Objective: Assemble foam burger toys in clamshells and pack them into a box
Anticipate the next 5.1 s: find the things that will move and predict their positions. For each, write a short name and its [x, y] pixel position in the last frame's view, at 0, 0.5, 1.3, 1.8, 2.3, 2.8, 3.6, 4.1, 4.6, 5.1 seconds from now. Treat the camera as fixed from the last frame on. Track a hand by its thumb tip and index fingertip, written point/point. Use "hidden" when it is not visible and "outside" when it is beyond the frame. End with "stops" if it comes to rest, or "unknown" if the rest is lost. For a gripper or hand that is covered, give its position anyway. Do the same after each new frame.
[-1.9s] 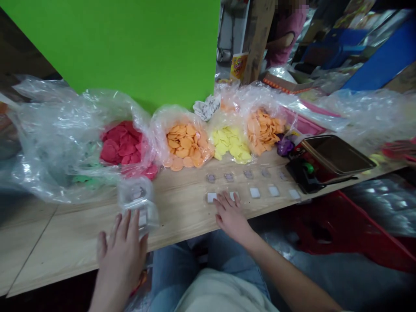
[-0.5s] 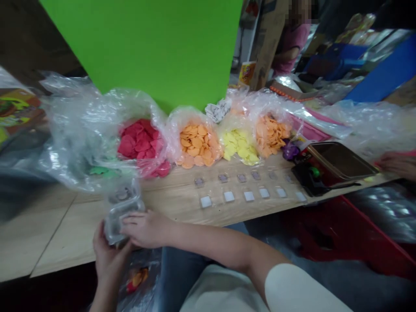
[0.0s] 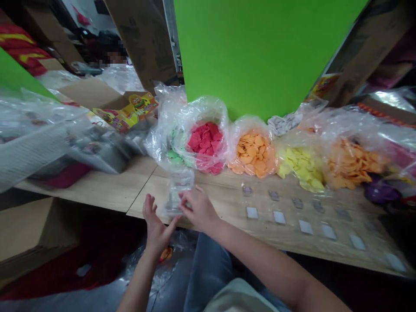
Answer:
stack of clear clamshells: [178, 192] [180, 190] [180, 191] [163, 191] [143, 195] [147, 197] [152, 194] [109, 226] [124, 230] [97, 234]
clear clamshell with white label: [185, 191] [232, 200] [217, 195] stops
clear clamshell with white label: hidden hidden hidden [181, 183] [193, 195] [192, 194] [192, 194] [197, 193] [175, 199] [175, 199]
clear clamshell with white label: hidden hidden hidden hidden hidden [77, 201] [134, 183] stops
clear clamshell with white label: hidden hidden hidden hidden hidden hidden [183, 191] [158, 194] stops
left hand: [179, 215]/[151, 197] [175, 207]/[176, 205] [170, 220]/[148, 209] [174, 205]/[141, 199] [146, 217]/[143, 217] [87, 225]/[84, 217] [150, 203]/[148, 203] [109, 244]/[114, 237] [130, 254]/[126, 238] [71, 280]/[108, 251]
right hand: [178, 208]/[180, 207] [227, 214]/[224, 210] [166, 215]/[170, 206] [182, 193]/[181, 193] [182, 215]/[181, 205] [143, 221]/[146, 214] [173, 205]/[172, 203] [194, 208]/[193, 206] [121, 284]/[122, 235] [95, 283]/[105, 269]

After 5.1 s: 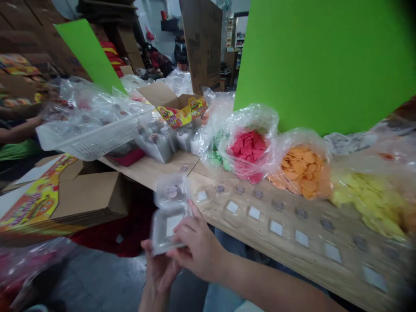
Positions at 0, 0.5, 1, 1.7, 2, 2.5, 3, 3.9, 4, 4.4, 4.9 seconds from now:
stack of clear clamshells: [170, 212] [149, 187] [134, 196] [133, 209] [148, 196] [140, 186] [139, 171] stops
left hand: [146, 245]/[170, 230] [133, 201]/[146, 189] [115, 213]/[131, 196] [107, 232]/[126, 211] [137, 214]/[146, 208] [124, 192]/[138, 185] [124, 176]/[124, 177] [194, 196]/[196, 183] [197, 196]/[198, 180] [253, 239]/[265, 217] [274, 242]/[282, 219]
right hand: [168, 255]/[173, 245] [183, 177]/[181, 177] [188, 189]/[187, 190] [170, 194]/[174, 183] [145, 216]/[143, 205] [163, 183]/[163, 180] [150, 180]/[152, 174] [222, 221]/[223, 205] [245, 222]/[249, 208] [254, 231]/[255, 219] [342, 256]/[346, 247]

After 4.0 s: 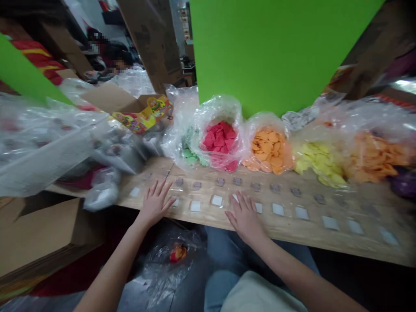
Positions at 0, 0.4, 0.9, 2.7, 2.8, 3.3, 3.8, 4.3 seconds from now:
left hand: [176, 199]/[174, 182] [235, 225]/[242, 201] [253, 221]/[257, 199] [169, 189]/[165, 188] unknown
right hand: [227, 211]/[229, 197] [236, 217]/[236, 206] [307, 215]/[309, 207] [335, 215]/[333, 205] [334, 209]/[332, 200] [279, 157]/[272, 152] [292, 152]/[294, 148] [279, 158]/[286, 153]

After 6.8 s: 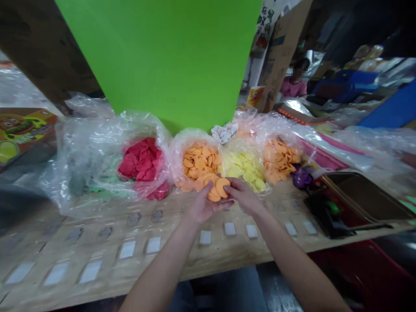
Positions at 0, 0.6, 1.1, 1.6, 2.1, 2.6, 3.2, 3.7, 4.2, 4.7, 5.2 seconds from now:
bunch of orange foam discs: [218, 189] [275, 225] [285, 232] [286, 227] [278, 236] [277, 227] [282, 231] [280, 232] [278, 222] [278, 222] [283, 227]
orange foam disc: hidden [287, 242] [306, 225] [314, 223] stops
left hand: [212, 180]/[223, 180] [278, 222]/[278, 219] [290, 234]/[287, 225] [281, 216]/[286, 216] [274, 223]/[279, 225] [280, 230]/[277, 217] [272, 223]/[275, 218] [274, 220]/[274, 223] [250, 206]/[257, 204] [277, 218]/[272, 219] [271, 213]/[268, 214]
right hand: [227, 187]/[223, 182] [313, 231]/[305, 225] [320, 220]/[317, 218] [315, 228]/[309, 222] [298, 238]/[295, 230] [287, 234]/[278, 219] [294, 227]/[282, 223] [292, 227]/[279, 224] [303, 231]/[297, 220] [276, 227]/[277, 222] [293, 230]/[286, 231]

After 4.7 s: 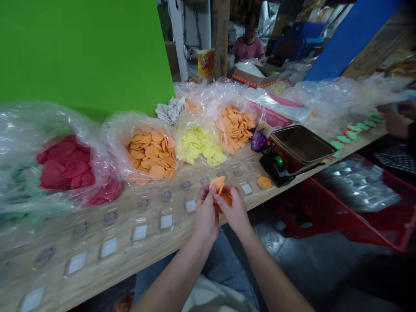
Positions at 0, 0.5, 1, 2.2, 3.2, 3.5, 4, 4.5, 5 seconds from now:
bunch of orange foam discs: [220, 191] [225, 194] [243, 194] [242, 214] [223, 207] [221, 206] [207, 207] [200, 211] [195, 216]
orange foam disc: hidden hidden [222, 185] [230, 193] stops
orange foam disc: hidden hidden hidden hidden hidden hidden hidden [211, 203] [219, 200]
left hand: [215, 188]/[213, 190] [211, 185]/[211, 186] [212, 181]/[216, 181] [231, 194]/[245, 200] [226, 206]/[226, 204] [224, 208]/[224, 204] [203, 207]/[208, 207] [191, 210]/[196, 212] [195, 213]/[194, 212]
right hand: [218, 196]/[222, 190] [233, 194]/[230, 196] [261, 194]/[257, 195] [253, 211]/[248, 211] [251, 185]/[251, 182] [239, 189]/[237, 182] [210, 212]/[205, 200] [214, 198]/[211, 201] [224, 194]/[226, 196]

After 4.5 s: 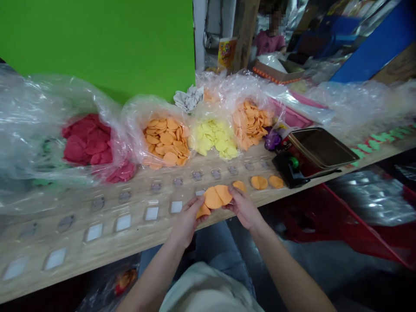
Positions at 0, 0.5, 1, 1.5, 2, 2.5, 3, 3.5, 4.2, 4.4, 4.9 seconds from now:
bunch of orange foam discs: [213, 199] [208, 204] [185, 193] [202, 202] [179, 213] hidden hidden hidden hidden hidden hidden
orange foam disc: hidden hidden hidden hidden [199, 200] [187, 201] [201, 197] [199, 201] stops
bunch of orange foam discs: hidden hidden hidden hidden hidden hidden hidden [167, 153] [142, 191] [130, 204] [86, 252]
left hand: [206, 197]/[209, 200] [208, 201]/[206, 200] [189, 194]/[188, 191] [209, 211]/[207, 200] [187, 212]/[185, 201] [160, 210]/[161, 205] [168, 228]/[171, 209] [176, 227]/[178, 204] [132, 183]/[147, 178] [123, 202]/[131, 193] [74, 249]/[94, 234]
right hand: [229, 189]/[224, 191] [238, 186]/[239, 189] [223, 200]/[218, 197] [221, 202]/[221, 189] [207, 202]/[205, 195] [185, 199]/[186, 197] [176, 211]/[172, 204] [162, 153]/[169, 147] [142, 184]/[145, 171] [131, 208]/[131, 194] [144, 216]/[139, 210]

